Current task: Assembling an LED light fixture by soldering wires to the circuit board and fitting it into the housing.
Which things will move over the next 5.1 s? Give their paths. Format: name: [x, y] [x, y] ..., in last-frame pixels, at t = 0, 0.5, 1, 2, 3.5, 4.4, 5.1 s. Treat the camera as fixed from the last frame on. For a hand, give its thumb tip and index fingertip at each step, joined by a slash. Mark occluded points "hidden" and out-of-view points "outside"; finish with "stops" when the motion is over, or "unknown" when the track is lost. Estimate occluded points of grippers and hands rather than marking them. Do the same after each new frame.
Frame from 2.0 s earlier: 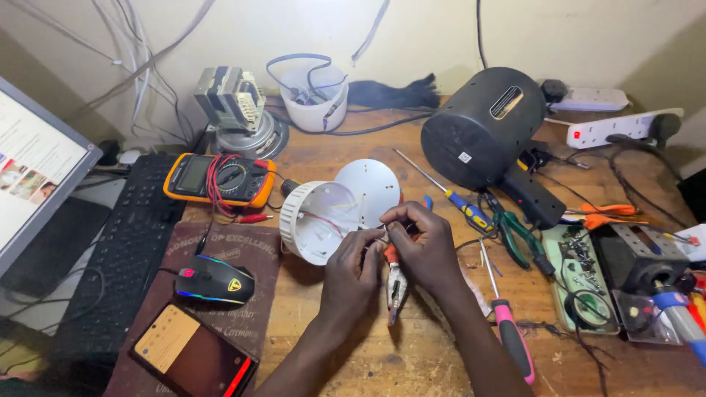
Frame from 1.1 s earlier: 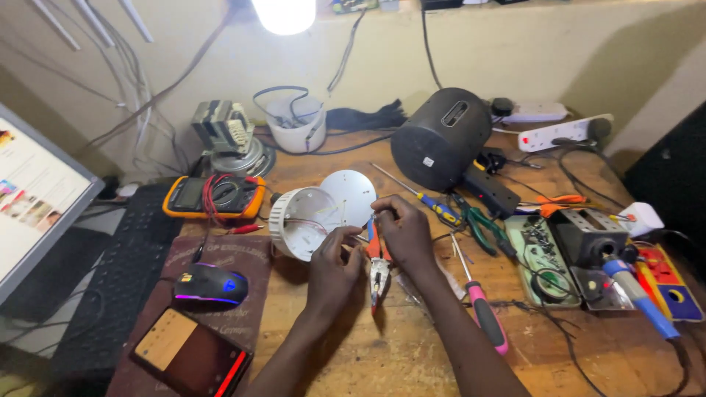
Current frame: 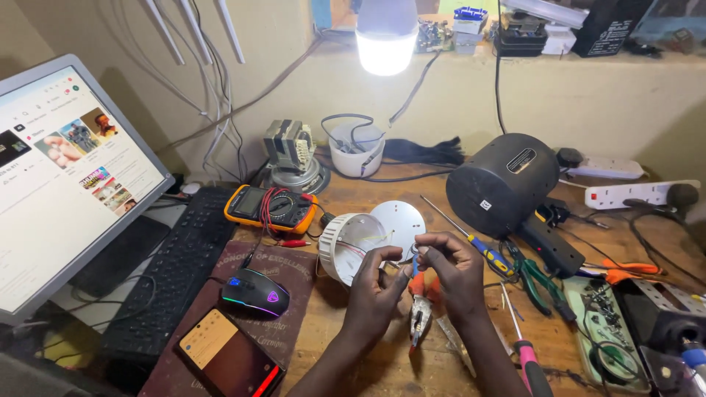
small red packet: hidden hidden hidden hidden [418, 346] [424, 345] [471, 320]
left hand: [406, 269]/[402, 253] [386, 256]/[384, 254] [385, 255]/[384, 257] [412, 272]/[407, 279] [357, 299]/[379, 276] [388, 302]/[407, 288] [429, 331]/[435, 299]
right hand: [425, 251]/[417, 240] [397, 267]/[394, 240] [393, 291]/[388, 270] [412, 268]/[410, 265] [405, 366]/[402, 330] [409, 360]/[411, 323] [463, 311]/[468, 279]

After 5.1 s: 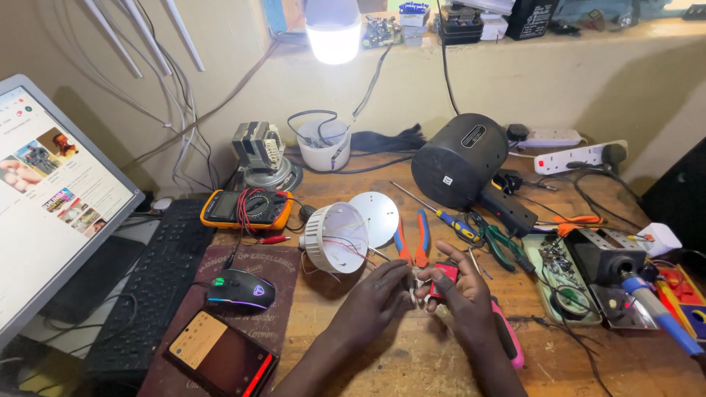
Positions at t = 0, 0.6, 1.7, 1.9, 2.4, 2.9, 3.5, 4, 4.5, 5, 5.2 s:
white ribbed bulb housing: [334, 237] [334, 237] [334, 237] [334, 237] [334, 237] [334, 237] [323, 224] [340, 252] [341, 254] [351, 256] [358, 259]
small red packet: [443, 278] [423, 184] [398, 198] stops
left hand: [407, 294]/[410, 265] [401, 262]/[405, 244] [386, 264]/[398, 248] [407, 266]/[417, 259] [479, 303]/[505, 292] [433, 244]/[441, 240] [357, 259]/[364, 256] [362, 230]/[363, 227] [356, 214]/[358, 208] [346, 213]/[346, 213] [345, 214]/[348, 212]
right hand: [435, 270]/[437, 243] [418, 178]/[424, 166] [394, 213]/[394, 204] [393, 213]/[394, 205] [394, 213]/[392, 204] [392, 215]/[394, 207] [391, 215]/[391, 205] [398, 210]/[395, 202] [354, 228]/[350, 218] [353, 224]/[351, 222] [356, 222]/[352, 222]

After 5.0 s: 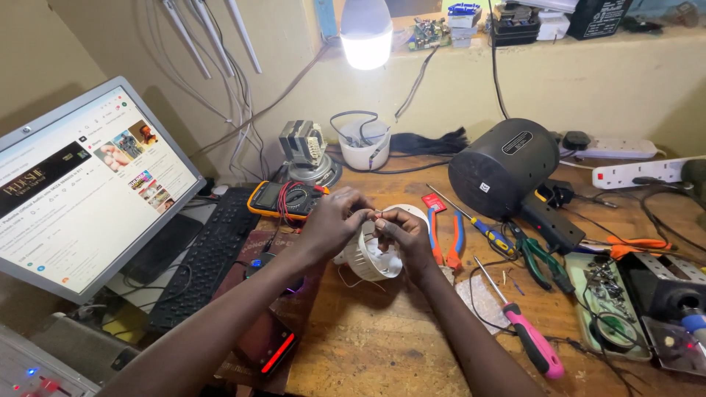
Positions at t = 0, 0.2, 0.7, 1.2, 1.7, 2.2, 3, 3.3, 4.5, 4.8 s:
white ribbed bulb housing: [371, 253] [377, 256] [379, 258] [377, 260] [376, 259] [377, 261] [375, 249] [365, 238] [361, 231] [356, 231]
left hand: [370, 211]/[370, 211] [369, 212]/[373, 210] [373, 218]/[371, 214] [370, 198]/[370, 199] [382, 209]/[373, 213] [387, 216]/[378, 208] [370, 226]/[380, 208] [357, 213]/[372, 201] [394, 238]/[399, 232] [389, 239]/[392, 233]
right hand: [378, 222]/[376, 220] [381, 221]/[378, 221] [384, 220]/[382, 221] [381, 222]/[381, 222] [384, 214]/[383, 214] [387, 218]/[387, 220] [398, 211]/[399, 211] [398, 216]/[396, 208] [403, 222]/[401, 219] [396, 220]/[392, 219]

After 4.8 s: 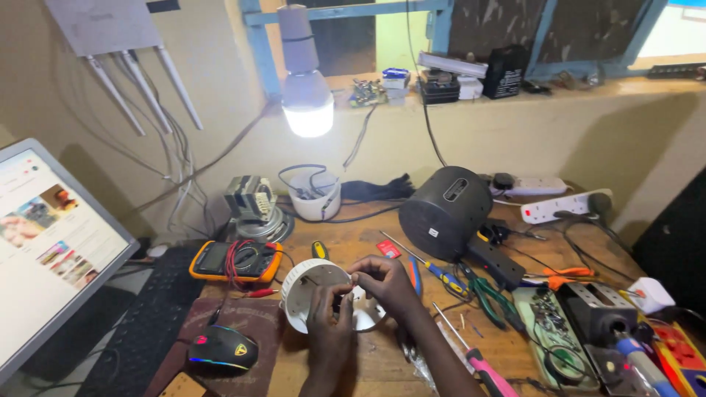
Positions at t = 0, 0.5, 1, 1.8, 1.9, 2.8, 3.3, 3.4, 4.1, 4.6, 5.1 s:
white ribbed bulb housing: [312, 292] [311, 293] [311, 289] [303, 277] [302, 277] [302, 294] [305, 294] stops
purple cylindrical battery: hidden hidden hidden hidden hidden [346, 271] [356, 298] [359, 299] [370, 287] [373, 290] [375, 294]
left hand: [347, 298]/[350, 291] [343, 295]/[347, 288] [344, 293]/[346, 287] [332, 280]/[336, 279] [329, 278]/[333, 274] [330, 287]/[330, 273] [336, 291]/[339, 281] [337, 292]/[340, 281] [339, 295]/[342, 285] [342, 294]/[338, 283] [341, 300]/[344, 291]
right hand: [353, 277]/[349, 276] [356, 267]/[352, 270] [365, 216]/[363, 211] [343, 101]/[337, 98] [347, 103]/[340, 98] [366, 287]/[356, 271] [354, 278]/[356, 284] [364, 271]/[363, 274] [371, 293]/[374, 271] [361, 285]/[363, 280] [383, 280]/[385, 267]

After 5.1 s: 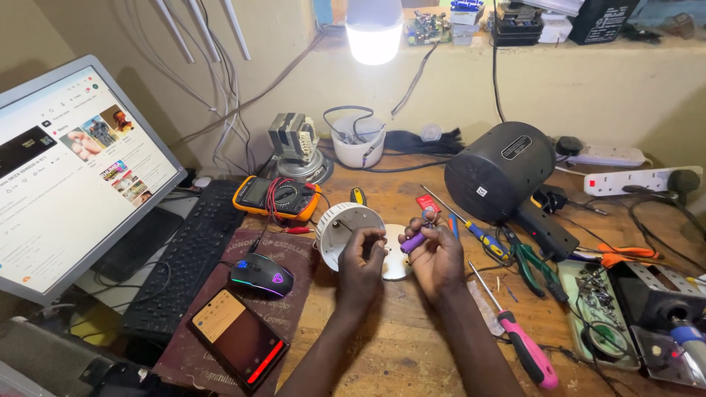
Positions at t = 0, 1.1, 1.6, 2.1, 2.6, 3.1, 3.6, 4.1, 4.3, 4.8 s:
purple cylindrical battery: [414, 241] [404, 237] [399, 237] [389, 267] [394, 266] [407, 281] [399, 270] [401, 269] [401, 268] [389, 279]
left hand: [380, 242]/[383, 234] [399, 244]/[383, 239] [390, 240]/[383, 241] [384, 241]/[382, 235] [367, 240]/[375, 230] [374, 249]/[377, 243] [379, 259]/[370, 229] [371, 263]/[371, 241] [372, 260]/[374, 249] [366, 248]/[367, 248]
right hand: [424, 229]/[428, 216] [416, 235]/[413, 219] [411, 235]/[425, 217] [382, 237]/[375, 227] [395, 229]/[388, 222] [390, 239]/[389, 237] [381, 246]/[392, 231] [380, 250]/[391, 237] [380, 252]/[390, 239] [368, 269]/[368, 253]

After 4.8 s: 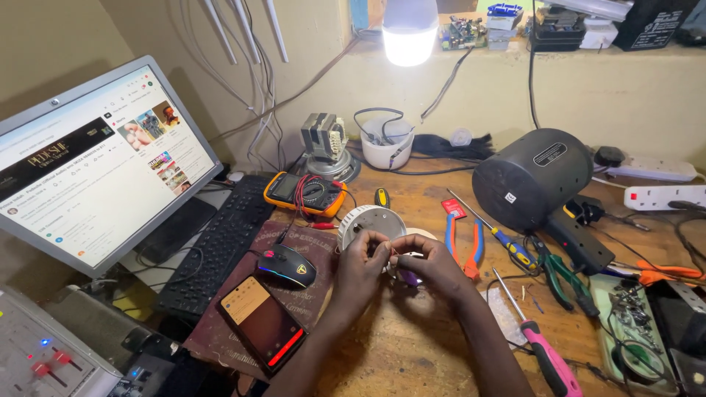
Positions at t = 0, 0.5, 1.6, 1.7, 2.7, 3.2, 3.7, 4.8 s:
white ribbed bulb housing: [370, 229] [369, 230] [370, 234] [371, 233] [369, 246] [371, 267] [368, 272] [381, 281]
left hand: [388, 244]/[389, 245] [392, 249]/[387, 234] [395, 263]/[386, 253] [390, 256]/[381, 250] [391, 240]/[390, 237] [375, 233]/[388, 225] [390, 235]/[389, 235] [401, 241]/[393, 247]
right hand: [389, 265]/[390, 250] [397, 252]/[395, 248] [400, 258]/[395, 258] [397, 262]/[393, 260] [398, 246]/[396, 248] [397, 243]/[397, 244] [396, 243]/[397, 244] [406, 233]/[404, 236]

